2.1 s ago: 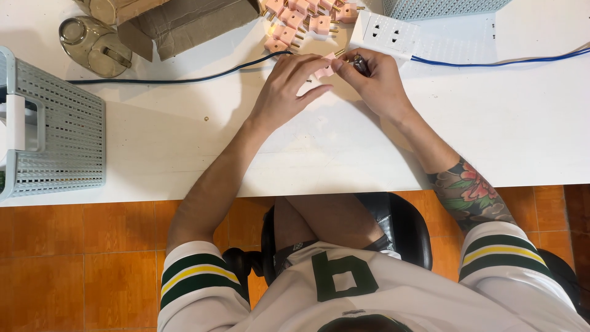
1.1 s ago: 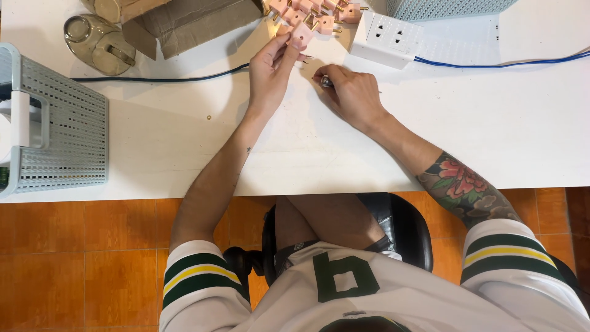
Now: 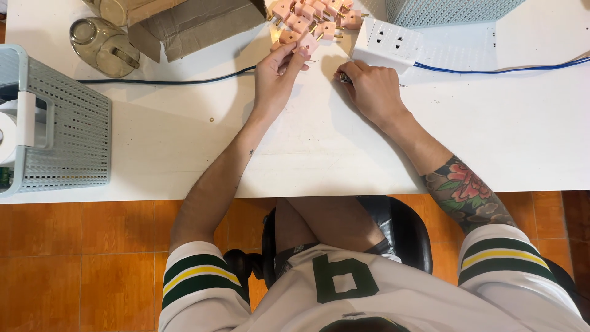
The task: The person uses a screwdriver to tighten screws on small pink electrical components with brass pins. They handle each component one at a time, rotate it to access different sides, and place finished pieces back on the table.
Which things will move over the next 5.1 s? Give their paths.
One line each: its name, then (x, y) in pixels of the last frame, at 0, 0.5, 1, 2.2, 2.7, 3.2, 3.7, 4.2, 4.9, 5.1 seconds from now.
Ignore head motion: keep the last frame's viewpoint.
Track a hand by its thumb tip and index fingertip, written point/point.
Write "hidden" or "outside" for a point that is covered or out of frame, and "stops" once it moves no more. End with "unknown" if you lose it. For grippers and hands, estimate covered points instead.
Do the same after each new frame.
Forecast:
pink plug with brass pins: (308, 43) (324, 72) (326, 68) (299, 37) (302, 38) (305, 41) (304, 40) (310, 43) stops
small clear-handled screwdriver: (346, 78) (352, 82) (351, 78) (362, 54) (341, 61) stops
left hand: (303, 52)/(303, 43) (326, 74)/(331, 70) (327, 75)/(331, 66) (295, 46)/(296, 41) (300, 47)/(299, 48) (303, 50)/(301, 52) (301, 51)/(301, 49) (308, 55)/(304, 54) stops
right hand: (342, 75)/(342, 74) (331, 75)/(331, 73) (337, 72)/(337, 69) (358, 59)/(376, 59) (345, 68)/(344, 57) (344, 70)/(340, 63) (343, 69)/(347, 64) (337, 69)/(344, 61) (338, 70)/(344, 66) (341, 68)/(337, 68)

